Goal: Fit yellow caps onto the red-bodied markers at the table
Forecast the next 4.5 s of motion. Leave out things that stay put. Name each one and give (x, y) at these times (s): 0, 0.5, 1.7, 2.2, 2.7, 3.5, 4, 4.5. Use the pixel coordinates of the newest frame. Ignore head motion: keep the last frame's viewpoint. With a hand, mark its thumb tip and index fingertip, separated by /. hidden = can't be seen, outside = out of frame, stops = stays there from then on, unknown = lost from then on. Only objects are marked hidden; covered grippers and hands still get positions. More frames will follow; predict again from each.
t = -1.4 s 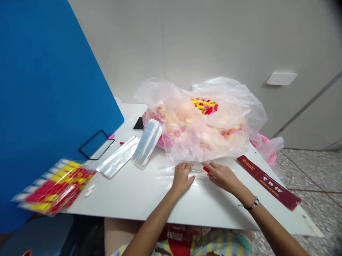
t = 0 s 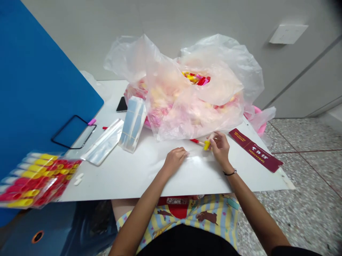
yellow marker with translucent cap: (207, 144) (205, 151) (215, 146) (215, 150) (211, 150) (204, 150) (200, 159) (202, 159)
left hand: (188, 153)/(189, 158) (189, 155)/(192, 151) (189, 154)/(191, 150) (188, 153)/(191, 149) (188, 153)/(191, 149) (190, 155)/(191, 150) (190, 155)/(190, 150) (187, 156)/(190, 148)
right hand: (211, 140)/(214, 134) (210, 149)/(216, 150) (213, 146)/(219, 140) (212, 148)/(218, 149) (213, 147)/(217, 139) (206, 152)/(210, 143) (199, 155)/(196, 147) (201, 153)/(199, 147)

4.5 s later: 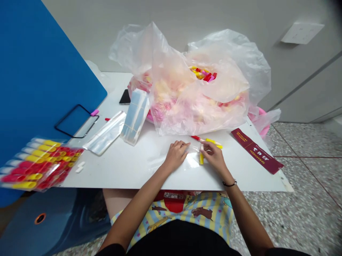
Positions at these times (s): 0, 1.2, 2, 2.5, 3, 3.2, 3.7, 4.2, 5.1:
left hand: (187, 152)/(190, 144) (197, 169)/(195, 148) (197, 165)/(195, 147) (190, 151)/(195, 148) (188, 152)/(195, 152) (187, 153)/(196, 152) (191, 152)/(194, 153) (188, 153)/(194, 154) (196, 155)/(197, 152)
right hand: (201, 150)/(200, 143) (199, 151)/(198, 146) (199, 151)/(199, 148) (198, 154)/(200, 150) (197, 152)/(200, 148) (198, 152)/(201, 147) (196, 153)/(198, 148) (195, 153)/(195, 148) (204, 146)/(206, 141)

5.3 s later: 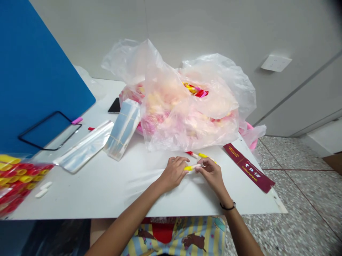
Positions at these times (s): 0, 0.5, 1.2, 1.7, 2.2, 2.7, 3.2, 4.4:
yellow marker with translucent cap: (192, 168) (193, 172) (194, 175) (193, 169) (191, 178) (204, 192) (210, 189) (216, 196)
left hand: (187, 170)/(189, 171) (190, 175)/(191, 173) (193, 179)/(188, 175) (191, 171)/(188, 168) (198, 180)/(192, 178) (212, 199)/(197, 208) (212, 195)/(202, 198) (222, 204)/(209, 207)
right hand: (196, 167)/(198, 165) (198, 174)/(194, 174) (192, 176)/(201, 182) (191, 162)/(194, 165) (218, 160)/(204, 173) (241, 155)/(227, 181) (229, 173)/(218, 168) (253, 178)/(244, 187)

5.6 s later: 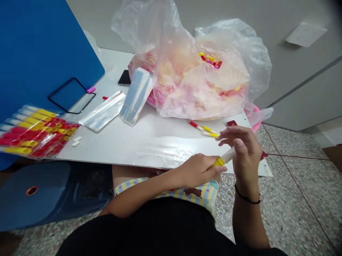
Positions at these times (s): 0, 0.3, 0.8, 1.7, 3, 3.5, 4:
yellow marker with translucent cap: (223, 160) (216, 154) (219, 161) (213, 154) (210, 156) (211, 153) (205, 153)
left hand: (228, 168)/(214, 174) (217, 161)/(207, 166) (223, 166)/(205, 176) (217, 161)/(207, 167) (207, 159)/(203, 159) (213, 157)/(201, 165) (201, 154)/(199, 159)
right hand: (237, 140)/(232, 136) (224, 146)/(226, 142) (231, 157)/(228, 148) (218, 152)/(221, 147) (238, 136)/(230, 145) (239, 133)/(221, 141) (230, 134)/(219, 143)

